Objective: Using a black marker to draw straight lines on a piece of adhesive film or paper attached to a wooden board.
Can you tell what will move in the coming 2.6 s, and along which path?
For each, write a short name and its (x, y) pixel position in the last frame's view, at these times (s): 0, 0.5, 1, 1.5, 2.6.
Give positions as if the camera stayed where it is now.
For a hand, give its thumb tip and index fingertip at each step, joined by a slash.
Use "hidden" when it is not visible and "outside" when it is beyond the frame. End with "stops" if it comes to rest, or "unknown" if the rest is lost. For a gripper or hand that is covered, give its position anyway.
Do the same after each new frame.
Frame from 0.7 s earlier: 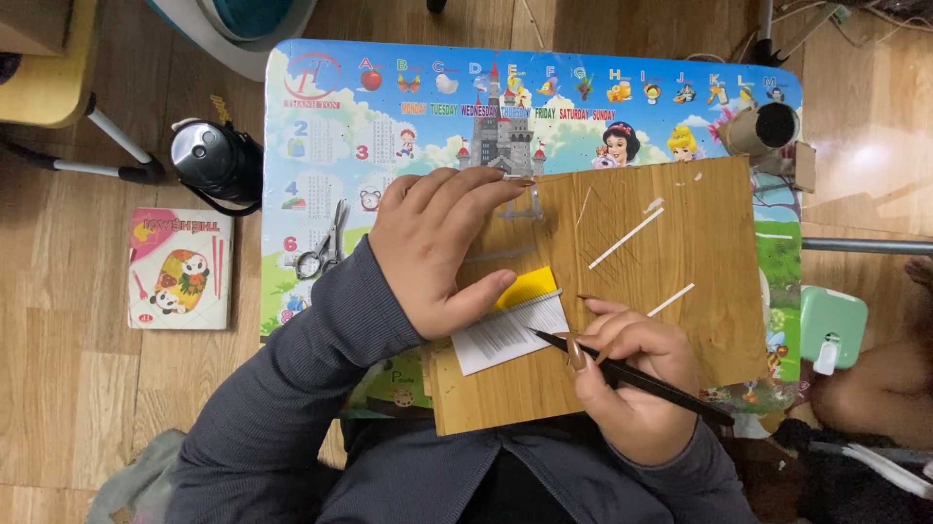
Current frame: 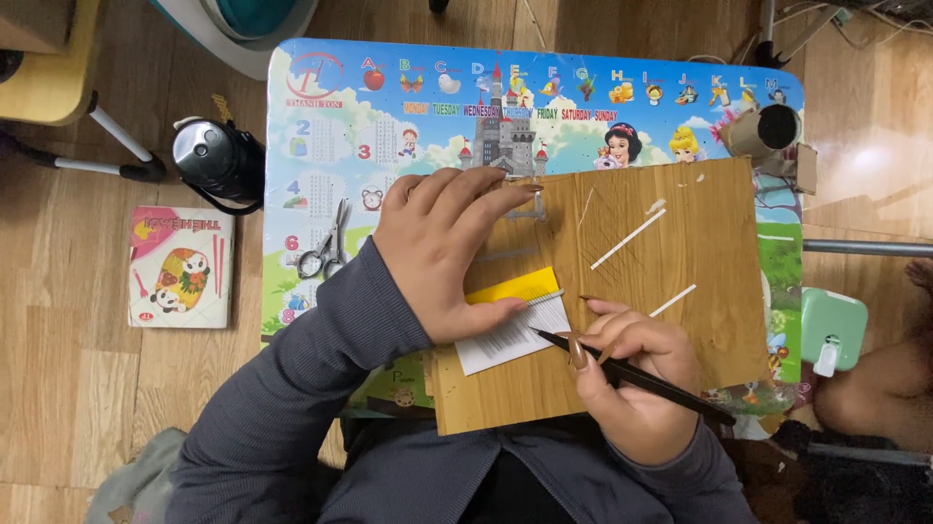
black tweezers: (633, 377) (638, 373) (622, 354) (617, 463) (617, 330)
left hand: (522, 301)/(523, 185) (517, 300)/(524, 186) (493, 261)/(475, 174) (499, 215)/(481, 130) (584, 347)/(565, 314)
right hand: (581, 362)/(619, 349) (583, 356)/(621, 353) (570, 332)/(610, 326) (594, 439)/(577, 451) (557, 330)/(567, 332)

